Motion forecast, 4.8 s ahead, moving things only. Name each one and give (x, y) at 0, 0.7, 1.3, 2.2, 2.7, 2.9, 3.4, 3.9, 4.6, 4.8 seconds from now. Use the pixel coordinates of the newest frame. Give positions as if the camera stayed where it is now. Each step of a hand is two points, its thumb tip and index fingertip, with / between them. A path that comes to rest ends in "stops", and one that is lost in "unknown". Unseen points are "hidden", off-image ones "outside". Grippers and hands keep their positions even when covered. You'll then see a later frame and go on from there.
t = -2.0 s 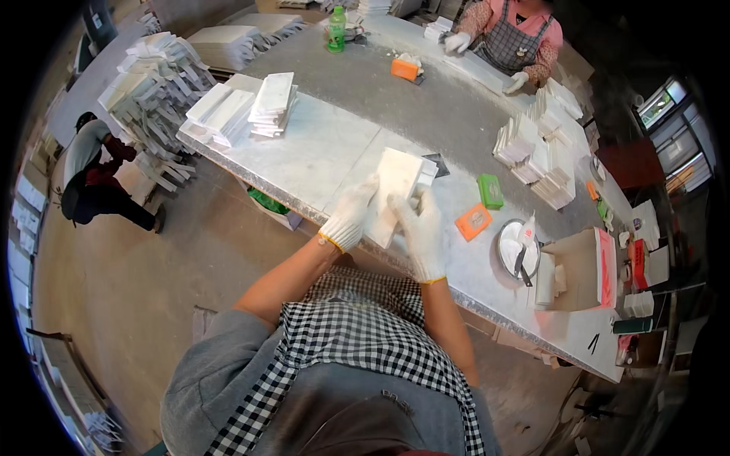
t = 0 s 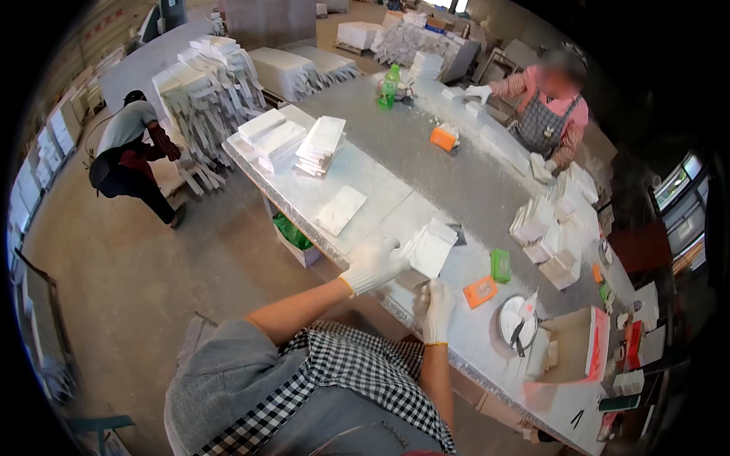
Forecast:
white marble tile: (432, 247) (432, 247) (436, 252) (385, 249) (384, 263) (375, 299) (385, 294) (357, 258) (278, 239) (278, 246)
left hand: (402, 255)/(394, 238) (395, 275)/(404, 254) (404, 285)/(411, 264) (376, 230)/(381, 238) (384, 251)/(386, 246) (385, 270)/(392, 265) (396, 273)/(397, 269) (348, 246)/(348, 241) (273, 240)/(268, 243) (279, 247)/(272, 247)
right hand: (437, 280)/(428, 287) (444, 281)/(433, 277) (441, 276)/(433, 282) (391, 287)/(384, 287) (403, 275)/(414, 259) (381, 270)/(398, 241) (387, 252)/(407, 219) (348, 200)/(351, 186) (270, 187)/(270, 193) (259, 195)/(257, 202)

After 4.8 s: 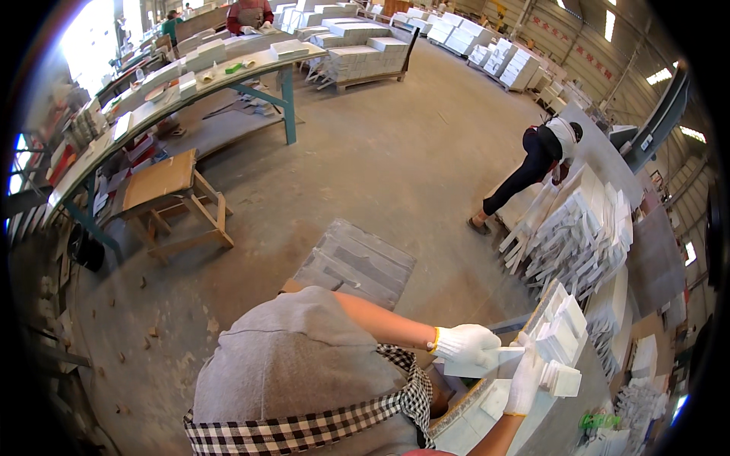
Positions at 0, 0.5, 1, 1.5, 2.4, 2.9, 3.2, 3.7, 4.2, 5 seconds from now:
white marble tile: (485, 360) (487, 339) (483, 366) (497, 391) (496, 404) (503, 406) stops
left hand: (488, 365)/(485, 356) (484, 343)/(484, 333) (499, 350)/(496, 359) (509, 376)/(507, 383) (508, 400)/(508, 392) (470, 407)/(479, 408) (443, 455)/(462, 453) outside outside outside/(490, 455)
right hand: (532, 342)/(522, 337) (527, 336)/(514, 335) (523, 358)/(541, 356) (455, 399)/(462, 399) outside outside outside outside outside outside

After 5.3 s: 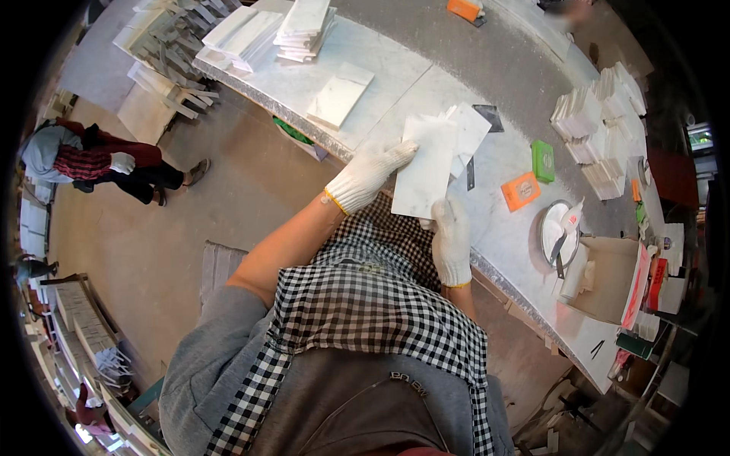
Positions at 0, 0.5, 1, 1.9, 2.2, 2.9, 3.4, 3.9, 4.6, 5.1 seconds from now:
white marble tile: (424, 168) (411, 157) (408, 162) (346, 97) stops
white marble tile: (469, 132) (469, 132) (469, 132) (469, 132) (469, 132) (469, 132) (472, 147) (459, 167) (429, 163) (409, 167)
left hand: (411, 142)/(420, 154) (398, 131)/(410, 131) (397, 136)/(407, 136) (355, 71)/(350, 77) (356, 75)/(340, 74) (422, 171)/(424, 134) (435, 179)/(435, 157) (459, 188)/(453, 152) (404, 122)/(421, 132) (391, 120)/(413, 134)
right hand: (440, 198)/(426, 189) (412, 209)/(391, 211) (394, 201)/(389, 205) (446, 203)/(436, 200) (447, 203)/(436, 201) (467, 171)/(459, 166) (475, 172)/(465, 168) (467, 197)/(453, 180) (434, 201)/(430, 190) (407, 195)/(415, 187)

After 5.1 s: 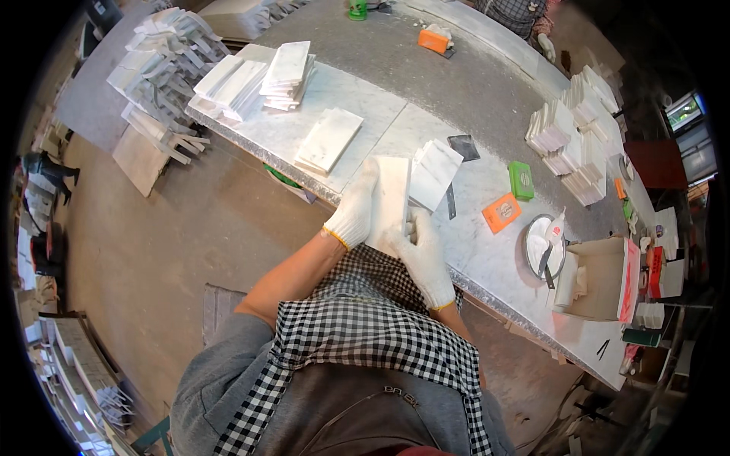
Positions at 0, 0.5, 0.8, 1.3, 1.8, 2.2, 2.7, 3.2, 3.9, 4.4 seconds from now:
white marble tile: (388, 205) (413, 217) (421, 213) (415, 213) (413, 215) (339, 148) (330, 137) stops
white marble tile: (435, 172) (435, 172) (435, 172) (435, 172) (435, 172) (435, 172) (435, 172) (435, 172) (444, 181) (397, 187)
left hand: (370, 162)/(393, 172) (416, 220)/(416, 214) (417, 227)/(413, 220) (408, 229)/(396, 224) (410, 234)/(402, 224) (342, 138)/(341, 138) (332, 130)/(319, 126) (399, 200)/(399, 168) (411, 194)/(410, 187) (375, 166)/(387, 171)
right hand: (390, 231)/(398, 223) (437, 208)/(432, 194) (434, 209)/(456, 182) (414, 205)/(427, 190) (444, 193)/(429, 194) (446, 210)/(439, 206) (445, 209)/(435, 204) (443, 204)/(434, 202) (448, 204)/(438, 202) (403, 219)/(399, 208)

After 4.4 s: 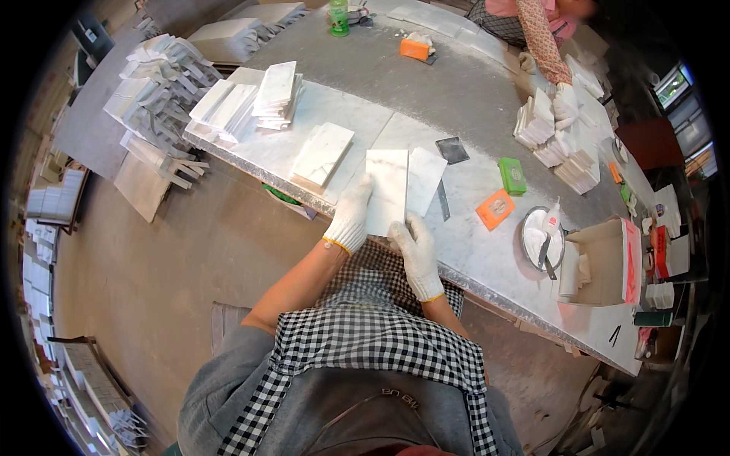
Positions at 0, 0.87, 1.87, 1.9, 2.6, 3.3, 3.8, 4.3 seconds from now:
white marble tile: (387, 193) (391, 196) (378, 212) (379, 207) (377, 240) (321, 148) stops
left hand: (366, 176)/(379, 180) (351, 170)/(383, 182) (372, 159)/(385, 172) (372, 162)/(385, 175) (381, 205)/(388, 213) (324, 123)/(314, 133) (344, 166)/(310, 129) (335, 148)/(320, 124)
right hand: (396, 224)/(393, 214) (407, 220)/(395, 217) (407, 230)/(395, 234) (407, 229)/(394, 233) (414, 211)/(411, 209) (430, 220)/(425, 218) (430, 222)/(427, 219) (435, 215)/(427, 215)

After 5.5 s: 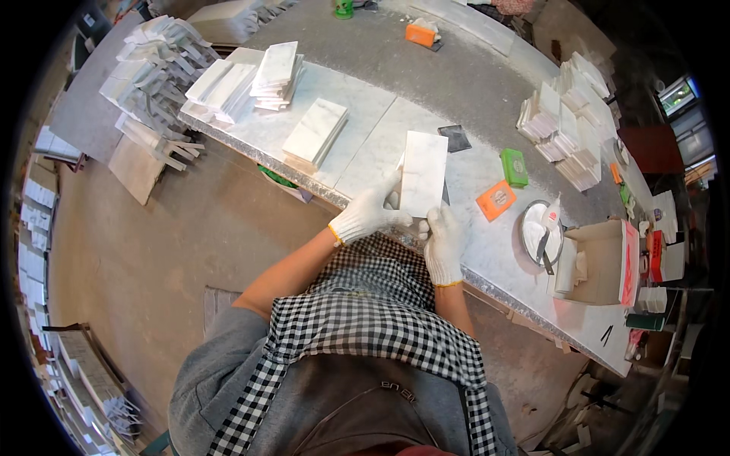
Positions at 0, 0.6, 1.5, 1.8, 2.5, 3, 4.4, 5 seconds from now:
white marble tile: (423, 174) (413, 186) (388, 192) (384, 201) (390, 216) (358, 182) (312, 126) (312, 126)
white marble tile: hidden hidden (421, 166) (421, 166) (421, 166) (421, 166) (421, 166) (435, 170)
left hand: (405, 221)/(407, 179) (398, 204)/(400, 177) (368, 162)/(386, 167) (366, 164)/(383, 175) (382, 174)/(392, 184) (351, 148)/(360, 156) (390, 197)/(389, 174) (401, 191)/(401, 185)
right hand: (432, 209)/(426, 203) (424, 219)/(420, 204) (405, 226)/(400, 213) (392, 223)/(391, 216) (438, 183)/(430, 188) (428, 207)/(421, 208) (437, 198)/(433, 193) (439, 201)/(431, 196)

